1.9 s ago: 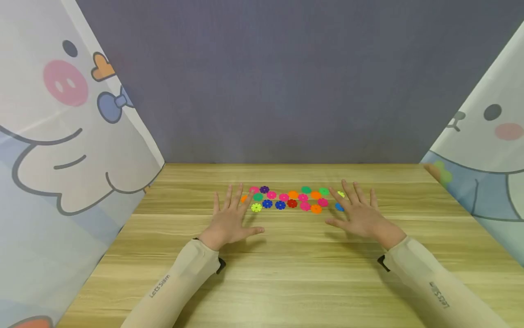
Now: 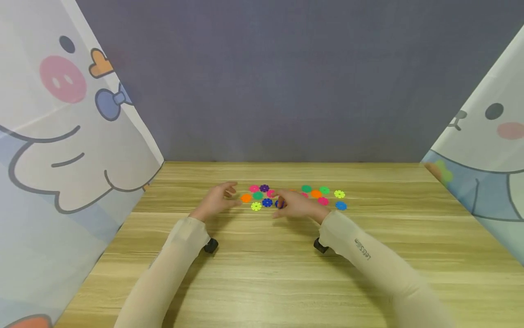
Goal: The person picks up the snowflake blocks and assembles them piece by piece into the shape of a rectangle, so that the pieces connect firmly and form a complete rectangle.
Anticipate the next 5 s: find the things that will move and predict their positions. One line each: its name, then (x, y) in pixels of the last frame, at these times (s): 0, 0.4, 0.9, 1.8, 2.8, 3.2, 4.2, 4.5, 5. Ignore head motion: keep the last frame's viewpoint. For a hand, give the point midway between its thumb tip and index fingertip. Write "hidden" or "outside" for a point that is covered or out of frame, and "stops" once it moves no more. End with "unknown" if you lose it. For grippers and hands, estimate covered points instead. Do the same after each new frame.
orange snowflake block: (246, 198) (246, 198) (246, 197) (241, 197) (252, 196) (256, 195) (261, 197) stops
yellow snowflake block: (256, 206) (256, 206) (256, 206) (256, 207) (266, 197) (269, 195) stops
left hand: (237, 195) (240, 198) (244, 199) (240, 201) (249, 198) (253, 197) (258, 198) stops
right hand: (270, 207) (257, 209) (253, 208) (255, 208) (267, 198) (270, 197) stops

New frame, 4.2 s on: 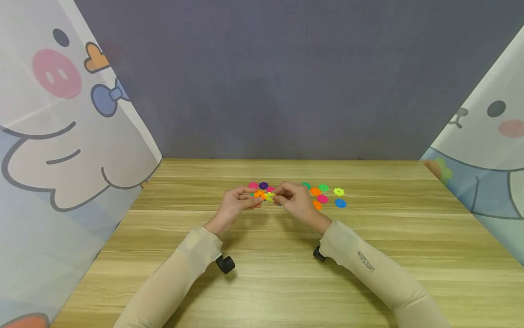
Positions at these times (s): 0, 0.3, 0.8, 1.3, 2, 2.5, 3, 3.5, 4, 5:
orange snowflake block: (260, 195) (260, 195) (262, 195) (258, 194) (252, 198) (245, 198) (237, 198) stops
yellow snowflake block: (269, 197) (269, 196) (271, 196) (266, 195) (260, 198) (254, 197) (246, 196) stops
left hand: (257, 196) (258, 198) (260, 198) (255, 196) (252, 200) (245, 201) (236, 201) (233, 201) stops
right hand: (271, 199) (272, 198) (274, 197) (268, 194) (263, 197) (264, 191) (261, 189) (254, 192) (251, 196) (251, 198)

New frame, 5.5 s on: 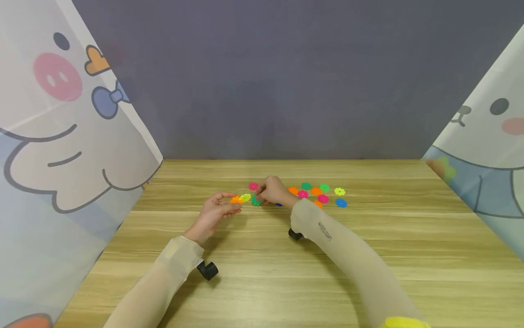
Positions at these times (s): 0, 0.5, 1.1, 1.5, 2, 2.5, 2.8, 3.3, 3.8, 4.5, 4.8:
orange snowflake block: (237, 200) (240, 199) (246, 202) (250, 205) (255, 207) (258, 208) (257, 206) (257, 205) (257, 206) (256, 216) (256, 219)
yellow snowflake block: (246, 198) (249, 196) (255, 200) (259, 203) (264, 206) (267, 207) (267, 207) (266, 207) (267, 207) (265, 211) (264, 211)
teal green snowflake block: (256, 200) (260, 202) (270, 203) (276, 203) (278, 205) (276, 207) (276, 207) (276, 206) (277, 206) (273, 207) (272, 208)
left hand: (236, 203) (239, 202) (246, 206) (251, 208) (256, 210) (258, 212) (258, 208) (258, 208) (260, 208) (260, 213) (261, 213)
right hand: (254, 201) (260, 201) (272, 203) (278, 203) (280, 206) (278, 206) (278, 206) (277, 206) (278, 205) (273, 207) (273, 207)

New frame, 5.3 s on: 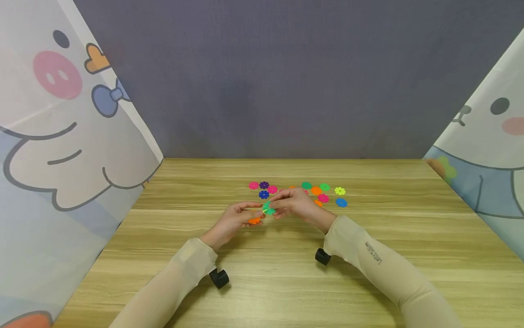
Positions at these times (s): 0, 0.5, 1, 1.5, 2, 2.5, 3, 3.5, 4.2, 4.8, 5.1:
orange snowflake block: (255, 220) (248, 220) (243, 218) (237, 218) (235, 219) (236, 218) (237, 217) (238, 217) (240, 216) (244, 215) (247, 217)
yellow snowflake block: (263, 212) (256, 211) (250, 209) (245, 209) (244, 209) (244, 209) (246, 208) (246, 208) (248, 206) (253, 207) (256, 208)
teal green snowflake block: (269, 208) (263, 207) (257, 205) (251, 205) (249, 205) (250, 205) (251, 205) (252, 204) (254, 202) (260, 203) (263, 205)
pink snowflake block: (254, 186) (254, 186) (254, 186) (254, 186) (254, 186) (253, 185) (254, 189) (257, 192) (266, 194) (273, 200) (275, 201)
left hand: (261, 212) (252, 210) (247, 208) (241, 208) (240, 208) (240, 209) (242, 208) (243, 208) (245, 205) (249, 206) (253, 207)
right hand: (269, 207) (266, 201) (264, 190) (256, 188) (254, 185) (252, 187) (252, 192) (256, 192) (266, 194) (275, 201) (275, 203)

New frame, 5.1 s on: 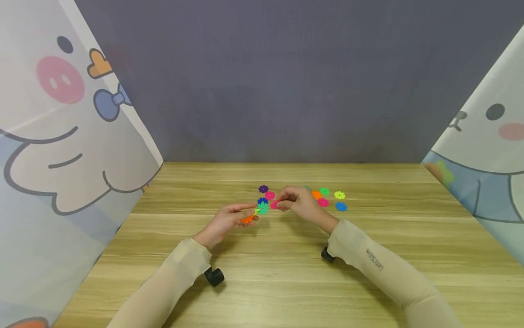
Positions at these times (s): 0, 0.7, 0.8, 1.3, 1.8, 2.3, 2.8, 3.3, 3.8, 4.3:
pink snowflake block: (275, 204) (275, 208) (275, 208) (275, 208) (275, 208) (275, 209) (273, 209) (271, 209) (266, 206) (259, 204)

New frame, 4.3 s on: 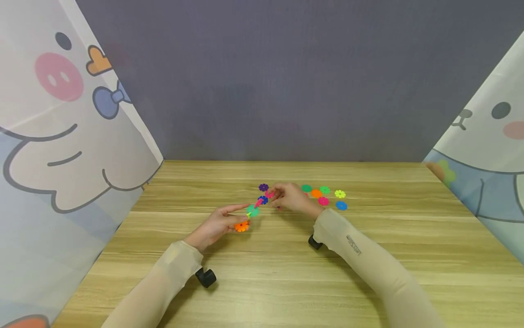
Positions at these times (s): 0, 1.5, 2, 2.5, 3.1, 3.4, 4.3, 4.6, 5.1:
teal green snowflake block: (253, 210) (251, 210) (252, 210) (254, 211) (255, 211) (258, 213) (260, 217) stops
pink snowflake block: (259, 203) (258, 203) (258, 202) (260, 203) (261, 204) (264, 205) (267, 212) stops
dark blue snowflake block: (263, 200) (264, 199) (266, 202) (270, 203) (275, 202) (278, 202) (277, 207) stops
right hand: (267, 203) (262, 203) (265, 204) (270, 202) (275, 201) (278, 202) (277, 208) stops

